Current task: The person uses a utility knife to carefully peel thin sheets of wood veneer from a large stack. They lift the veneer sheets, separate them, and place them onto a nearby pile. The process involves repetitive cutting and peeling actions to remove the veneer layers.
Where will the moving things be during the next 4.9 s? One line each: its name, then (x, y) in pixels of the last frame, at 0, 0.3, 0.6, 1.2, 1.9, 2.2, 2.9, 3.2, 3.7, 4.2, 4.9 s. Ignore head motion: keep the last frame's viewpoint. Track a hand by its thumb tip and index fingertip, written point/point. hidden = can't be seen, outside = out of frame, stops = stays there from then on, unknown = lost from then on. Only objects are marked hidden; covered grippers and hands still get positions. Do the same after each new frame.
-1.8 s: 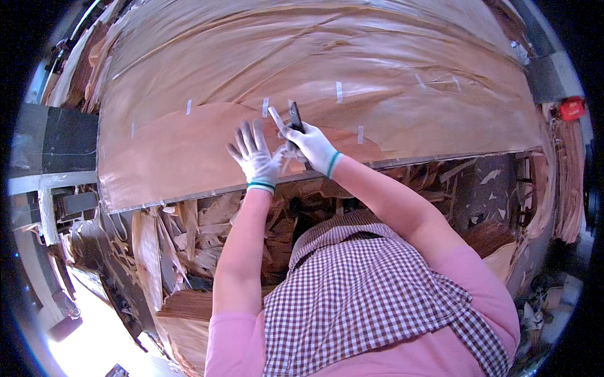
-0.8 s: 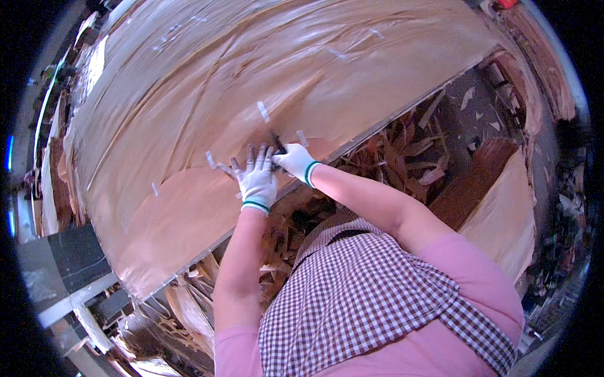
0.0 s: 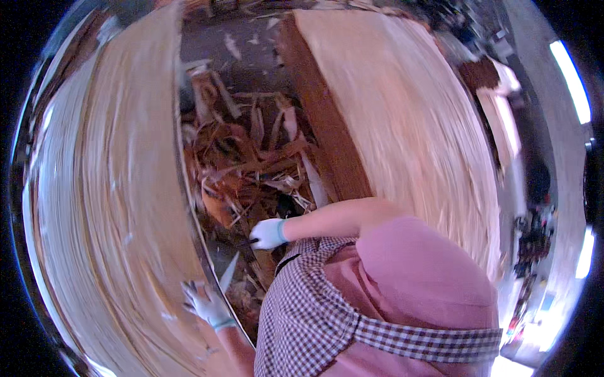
black utility knife: (253, 241) (302, 189) (339, 150) (278, 63) (234, 12) (197, 2) (121, 35) (103, 48) (96, 49) (73, 62) (60, 78)
large taped veneer sheet: (113, 236) (113, 236) (113, 236) (113, 236) (113, 236) (113, 236) (113, 236) (113, 236) (113, 236) (48, 99) (45, 116)
long bamboo stick: (83, 226) (83, 226) (83, 226) (83, 226) (83, 226) (83, 226) (83, 226) (83, 66) (71, 69) (50, 89) (36, 125)
left hand: (206, 287)/(183, 282) (251, 234)/(245, 222) (245, 184)/(244, 177) (213, 76)/(212, 77) (150, 47)/(137, 53) (154, 44)/(141, 50) (122, 47)/(117, 54) (128, 49)/(125, 53) (130, 50)/(131, 54) (66, 92)/(63, 96) (50, 124)/(54, 125)
right hand: (255, 246)/(256, 239) (325, 181)/(328, 183) (332, 152)/(331, 159) (316, 103)/(322, 109) (233, 13)/(237, 14) (197, 4)/(199, 5) (122, 34)/(122, 37) (105, 45)/(101, 50) (98, 43)/(97, 52) (75, 59)/(73, 62) (60, 78)/(59, 80)

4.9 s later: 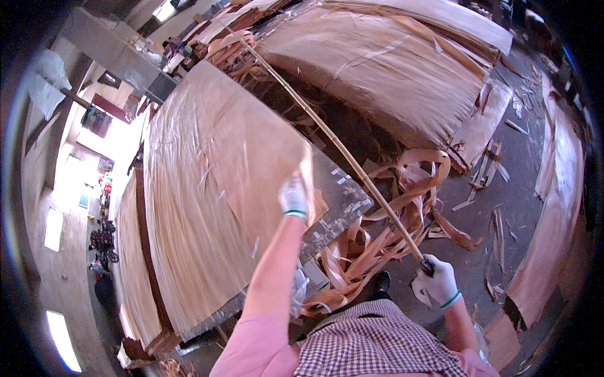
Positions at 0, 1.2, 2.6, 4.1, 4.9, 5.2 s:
black utility knife: (427, 268) (295, 301) (224, 363) hidden (165, 327) (168, 327)
large taped veneer sheet: (212, 184) (191, 197) (148, 300) (130, 300) (138, 291) (142, 292)
long bamboo stick: (326, 130) (267, 299) outside (141, 371) (143, 350) (145, 352)
left hand: (296, 176)/(299, 183) (227, 215)/(228, 190) (153, 368)/(150, 362) (132, 356)/(130, 352) (136, 334)/(135, 331) (139, 337)/(138, 334)
right hand: (420, 271)/(422, 262) (290, 310)/(292, 306) (224, 368)/(229, 363) (163, 333)/(164, 332) (163, 327)/(164, 327) (166, 327)/(168, 327)

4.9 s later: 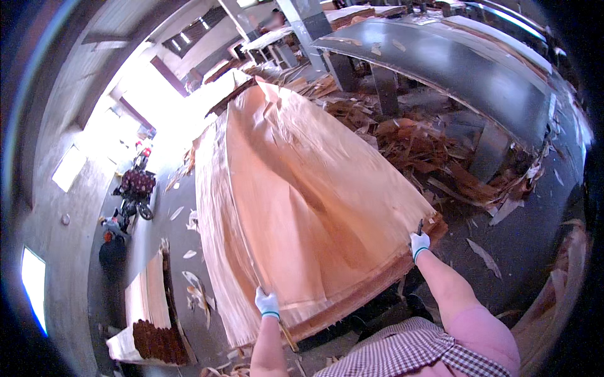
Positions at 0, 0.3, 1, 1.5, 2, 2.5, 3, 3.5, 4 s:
black utility knife: (420, 227) (423, 229) (419, 228) (426, 231) (423, 246) (375, 307) (299, 342) (242, 313) (358, 351)
large taped veneer sheet: (297, 193) (305, 198) (316, 209) (321, 236) (322, 241) (322, 228) (277, 242) (264, 234) (264, 234)
long bamboo stick: (286, 335) (289, 340) hidden hidden hidden hidden (242, 276) (212, 269) (260, 255)
left hand: (270, 293)/(266, 285) (275, 301)/(269, 293) (274, 299)/(269, 294) (256, 319)/(254, 316) (263, 328)/(250, 324) (286, 312)/(284, 305) (228, 328)/(229, 323) (267, 366)/(266, 363) (303, 358)/(305, 353)
right hand: (412, 231)/(412, 232) (414, 233)/(415, 234) (413, 230)/(413, 228) (419, 232)/(420, 232) (423, 235)/(424, 236) (371, 315)/(372, 318) (291, 347)/(293, 351) (238, 317)/(241, 320) (355, 356)/(362, 352)

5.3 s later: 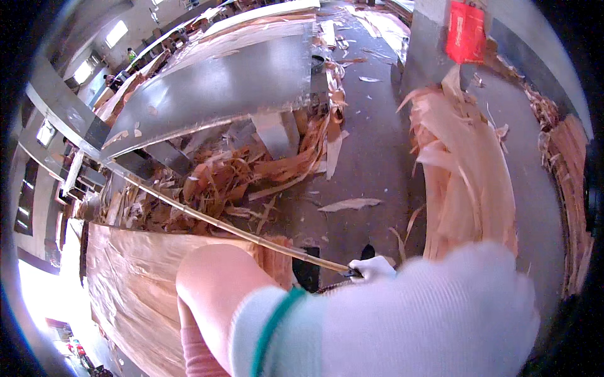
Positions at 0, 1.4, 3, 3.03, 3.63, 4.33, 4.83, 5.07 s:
black utility knife: (351, 273) hidden (252, 42) (249, 43) (272, 100) (217, 113) (245, 113) (238, 114)
long bamboo stick: (212, 221) (242, 73) (196, 91) stops
long ragged veneer strip: hidden outside (249, 26) (245, 27) (238, 68) (215, 84) stops
left hand: (408, 317)/(429, 291) (326, 2)/outside (276, 80)/(264, 83) (276, 80)/(264, 83) (254, 177)/(254, 179) (194, 162)/(195, 164) (185, 97)/(186, 96) (196, 83)/(193, 87)
right hand: (353, 279)/(353, 271) (323, 65)/(324, 66) (257, 39)/(252, 41) (255, 39)/(250, 42) (275, 95)/(274, 98) (219, 112)/(221, 115) (244, 109)/(248, 106) (241, 107)/(245, 105)

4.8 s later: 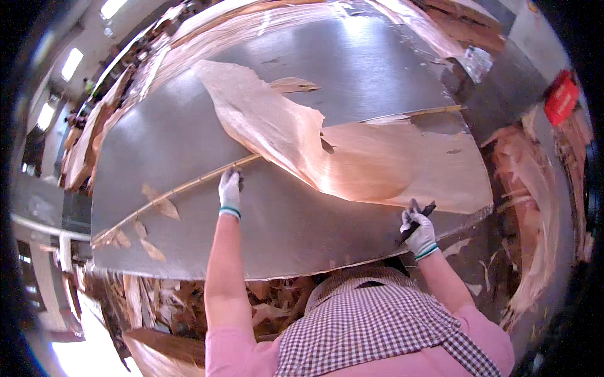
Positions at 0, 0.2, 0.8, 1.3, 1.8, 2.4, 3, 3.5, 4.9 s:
black utility knife: (416, 222) (430, 243) (423, 225) (427, 205) (346, 201) (348, 226) (350, 255) (472, 204) (286, 256)
long ragged veneer strip: (326, 160) (322, 151) (291, 172) (294, 209) (336, 205) (336, 205) (216, 245) (338, 236) (344, 179)
left hand: (237, 172)/(233, 166) (239, 129)/(228, 134) (190, 177)/(186, 173) (246, 248)/(225, 234) (331, 207)/(319, 188) (329, 208)/(319, 188) (270, 242)/(265, 233) (292, 264)/(278, 248) (254, 240)/(241, 227)
right hand: (413, 215)/(412, 204) (428, 226)/(427, 217) (419, 216)/(424, 203) (423, 193)/(426, 186) (349, 213)/(353, 207) (372, 280)/(379, 279) (350, 270)/(342, 261) (458, 213)/(448, 204) (292, 264)/(298, 262)

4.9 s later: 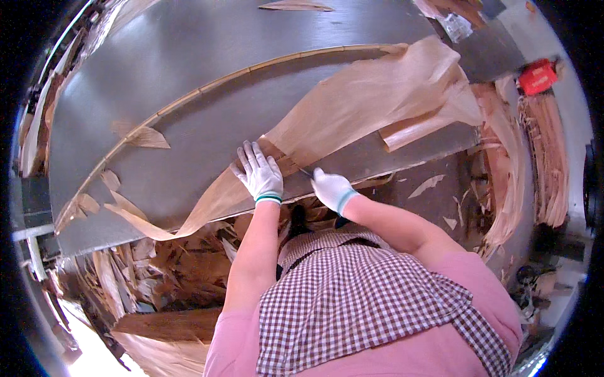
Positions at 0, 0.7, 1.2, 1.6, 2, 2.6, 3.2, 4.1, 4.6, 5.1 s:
black utility knife: (307, 173) (435, 202) (470, 158) (467, 119) (493, 107) (544, 173) (513, 181) (477, 4) outside outside
long bamboo stick: (217, 83) (217, 83) (217, 83) (217, 83) (217, 83) (217, 83) (217, 83) (405, 5) outside outside
long ragged veneer strip: (330, 118) (330, 118) (360, 76) (391, 85) (444, 90) (523, 138) (500, 139) hidden hidden hidden
short wide veneer piece: (429, 121) (429, 121) (429, 121) (465, 110) (491, 104) (523, 148) hidden hidden hidden hidden
left hand: (270, 158)/(253, 143) (244, 171)/(225, 158) (431, 102)/(437, 80) (445, 94)/(447, 86) (484, 131)/(490, 118) (511, 142)/(515, 133) (456, 72)/(448, 63) (411, 33)/(415, 36) outside outside
right hand: (316, 181)/(321, 179) (434, 202)/(432, 201) (464, 158)/(461, 155) (463, 117)/(464, 118) (494, 119)/(490, 108) (541, 169)/(541, 169) (518, 179)/(515, 177) (475, 4)/(475, 6) outside outside

